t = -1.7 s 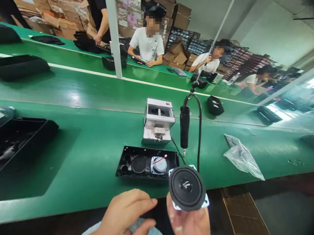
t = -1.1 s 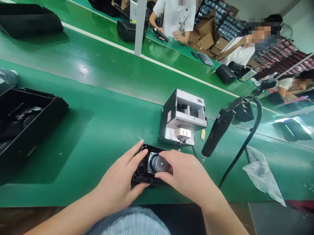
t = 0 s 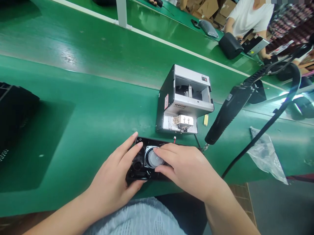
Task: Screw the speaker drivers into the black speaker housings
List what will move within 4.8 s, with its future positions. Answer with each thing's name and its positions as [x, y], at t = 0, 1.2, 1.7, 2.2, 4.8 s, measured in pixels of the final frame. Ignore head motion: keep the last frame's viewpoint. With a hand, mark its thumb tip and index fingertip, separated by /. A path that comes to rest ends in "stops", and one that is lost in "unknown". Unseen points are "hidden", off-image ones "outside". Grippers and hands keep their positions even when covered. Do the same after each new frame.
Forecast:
black electric screwdriver: [229, 113] [229, 113] [244, 118] hidden hidden
left hand: [138, 171]/[141, 144] [133, 164]/[143, 144] [157, 159]/[158, 156] [149, 160]/[157, 159] [155, 164]/[159, 159]
right hand: [157, 166]/[155, 155] [235, 139]/[241, 122] [246, 111]/[235, 108] unknown

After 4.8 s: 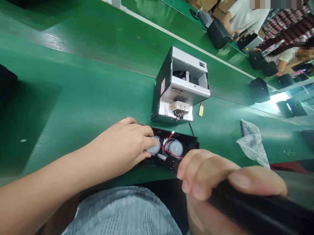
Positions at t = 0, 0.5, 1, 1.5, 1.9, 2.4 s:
black electric screwdriver: hidden hidden hidden [298, 108] outside hidden
left hand: [149, 152]/[154, 146] [149, 152]/[154, 149] [145, 149]/[153, 146] [145, 149]/[153, 147] [146, 148]/[151, 149] [145, 146]/[149, 148]

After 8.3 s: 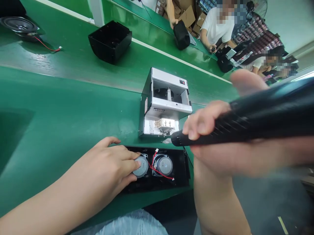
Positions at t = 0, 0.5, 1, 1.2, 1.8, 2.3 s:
black electric screwdriver: hidden [244, 149] [229, 142] [223, 139] [218, 145] [238, 159]

